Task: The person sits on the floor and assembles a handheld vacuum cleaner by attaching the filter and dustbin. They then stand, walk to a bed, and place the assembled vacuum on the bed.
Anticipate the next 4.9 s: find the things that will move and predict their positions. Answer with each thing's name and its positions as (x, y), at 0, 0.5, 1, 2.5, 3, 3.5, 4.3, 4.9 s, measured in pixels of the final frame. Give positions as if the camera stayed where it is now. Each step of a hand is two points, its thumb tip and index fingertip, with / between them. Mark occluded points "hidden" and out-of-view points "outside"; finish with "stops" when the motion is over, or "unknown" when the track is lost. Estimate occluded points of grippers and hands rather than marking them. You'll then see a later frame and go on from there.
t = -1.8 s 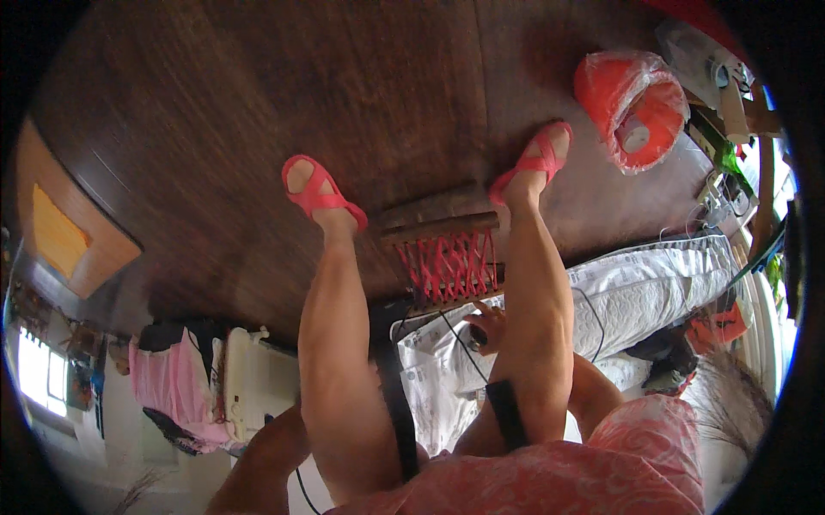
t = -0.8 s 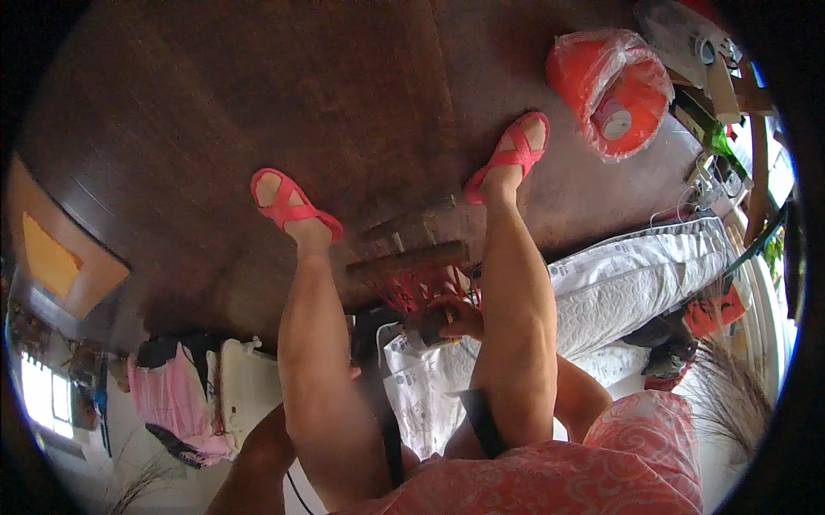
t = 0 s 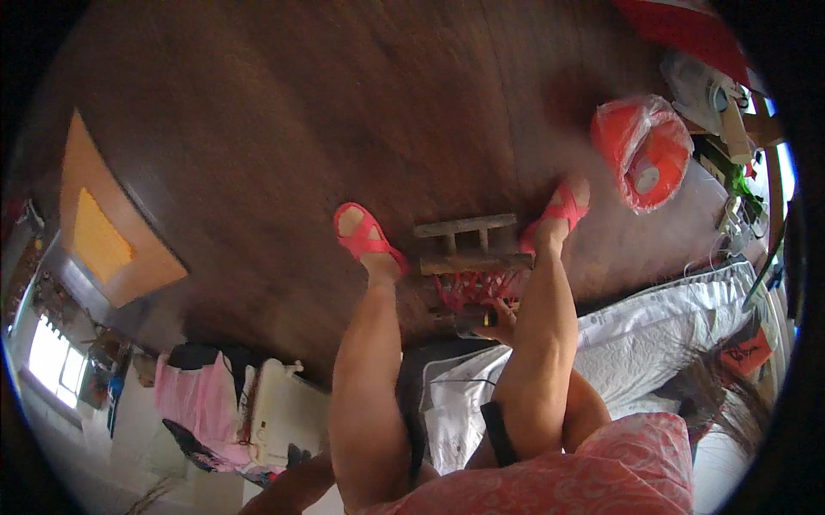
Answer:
clear dust cup with black lid and gold rim: (474, 321) (588, 368) (687, 351) hidden hidden hidden hidden hidden
left hand: (401, 239)/(382, 231) (357, 413)/(339, 387) (238, 484)/(209, 451) unknown
right hand: (477, 334)/(483, 305) (579, 380)/(600, 354) (668, 374)/(699, 337) unknown

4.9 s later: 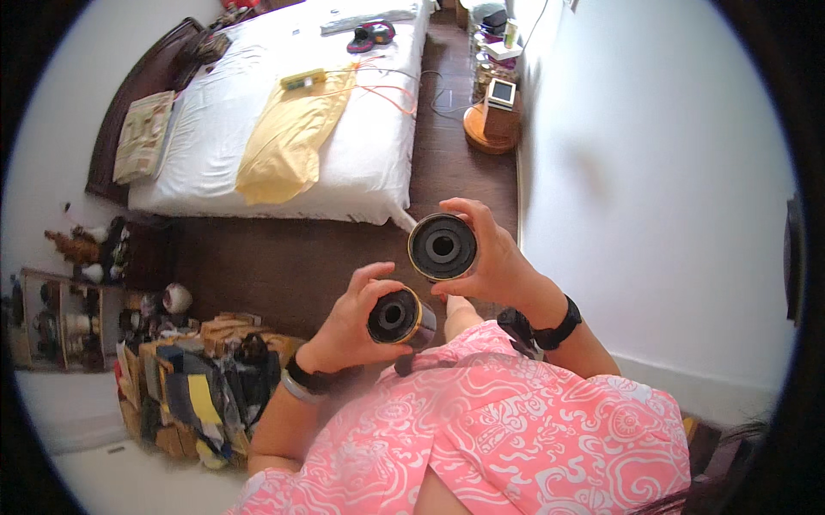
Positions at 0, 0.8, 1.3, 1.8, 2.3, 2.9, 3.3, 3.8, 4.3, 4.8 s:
clear dust cup with black lid and gold rim: (442, 247) (453, 21) (441, 0) outside outside outside stops
clear dust cup with black lid and gold rim: (401, 319) (436, 61) (434, 22) (438, 8) (437, 4) stops
left hand: (406, 348)/(401, 283) (435, 74)/(430, 42) (432, 24)/(432, 16) (437, 8)/(431, 4) (436, 4)/(433, 2) (429, 3)/(426, 1) (429, 5)/(426, 1) (428, 8)/(426, 7) (428, 6)/(428, 6) outside/(428, 4)
right hand: (436, 288)/(452, 200) (449, 38)/(462, 14) (439, 9)/(443, 1) outside outside outside outside outside outside outside

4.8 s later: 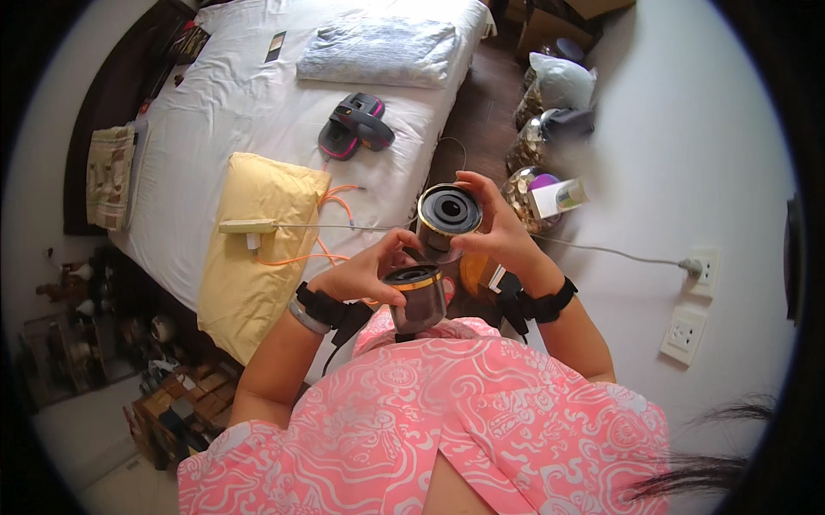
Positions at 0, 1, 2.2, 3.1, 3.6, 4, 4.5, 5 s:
clear dust cup with black lid and gold rim: (447, 216) (360, 127) (366, 105) (364, 110) stops
clear dust cup with black lid and gold rim: (415, 296) (348, 191) (354, 168) (365, 170) (368, 170) (370, 170) (375, 172) (391, 147)
left hand: (403, 308)/(422, 247) (336, 196)/(349, 158) (365, 173)/(343, 163) (375, 175)/(353, 165) (379, 174)/(357, 164) (381, 175)/(358, 164) (387, 178)/(363, 165) (403, 155)/(378, 131)
right hand: (451, 243)/(458, 175) (367, 138)/(359, 118) (379, 109)/(358, 94) (372, 103)/(356, 102) (370, 103)/(357, 102) (372, 105)/(354, 101) (373, 109)/(355, 102) (379, 115)/(357, 107)

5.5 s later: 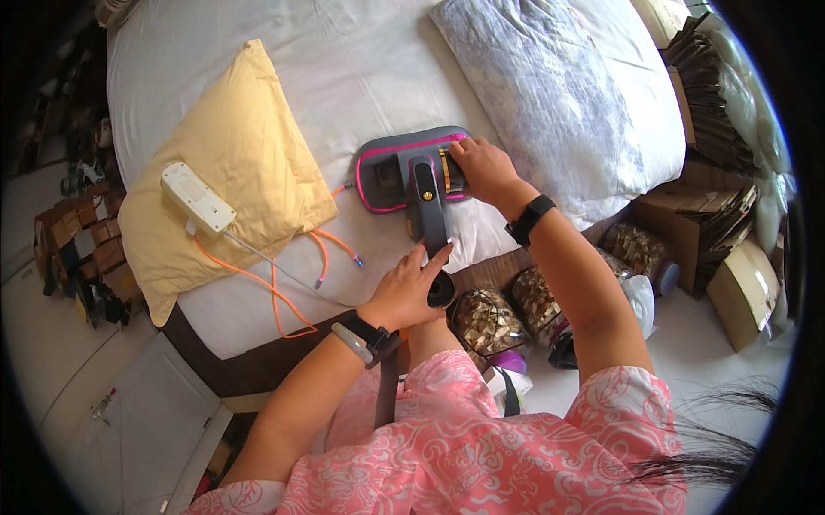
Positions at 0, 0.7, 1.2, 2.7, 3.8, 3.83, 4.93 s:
right hand: (468, 181)/(457, 154) (466, 172)/(458, 155) (463, 172)/(447, 144) (465, 181)/(453, 143) (460, 169)/(448, 153) (460, 169)/(448, 153) (449, 169)/(440, 156)

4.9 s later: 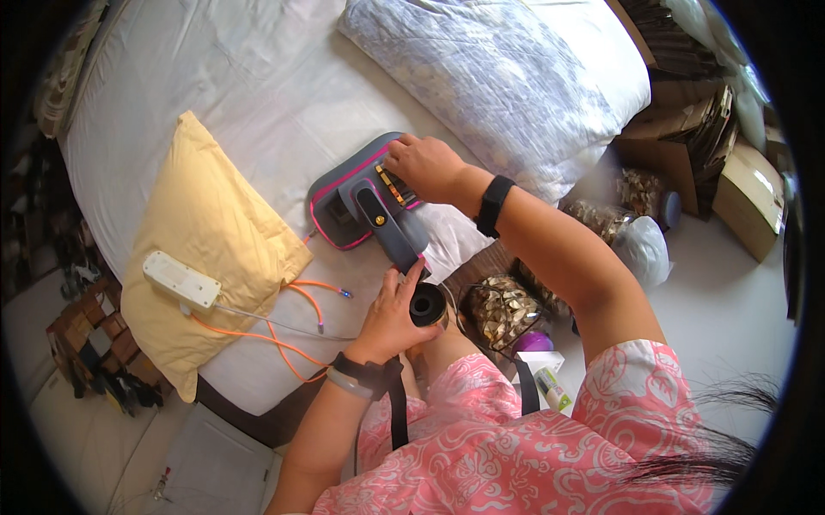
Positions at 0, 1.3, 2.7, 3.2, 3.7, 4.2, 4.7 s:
right hand: (405, 178)/(393, 168) (417, 179)/(400, 160) (425, 185)/(399, 149) (428, 188)/(396, 155) (420, 189)/(391, 156) (419, 184)/(386, 153) (407, 173)/(386, 162)

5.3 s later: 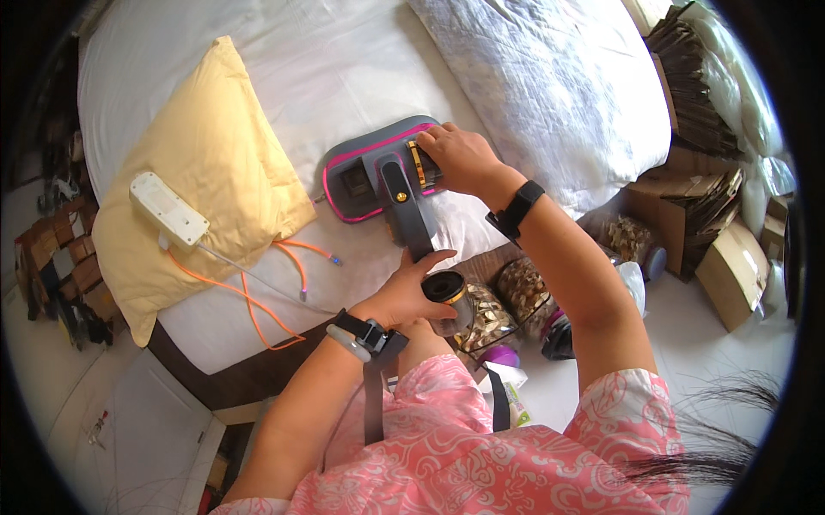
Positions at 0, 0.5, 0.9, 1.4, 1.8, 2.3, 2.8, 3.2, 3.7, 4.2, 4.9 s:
clear dust cup with black lid and gold rim: (449, 301) (412, 310) (414, 308) (416, 307) (418, 307) (418, 306) (420, 305) stops
left hand: (449, 317)/(451, 251) (411, 325)/(413, 258) (413, 323)/(414, 259) (416, 321)/(418, 261) (417, 321)/(418, 262) (421, 321)/(422, 265) (423, 319)/(422, 263) stops
right hand: (438, 175)/(421, 144) (433, 190)/(423, 149) (428, 188)/(418, 152) (427, 191)/(414, 148) (422, 188)/(416, 148) (427, 182)/(412, 142) (428, 175)/(405, 146) (427, 178)/(408, 146) (422, 176)/(409, 151) (431, 182)/(415, 151) (427, 183)/(407, 148)

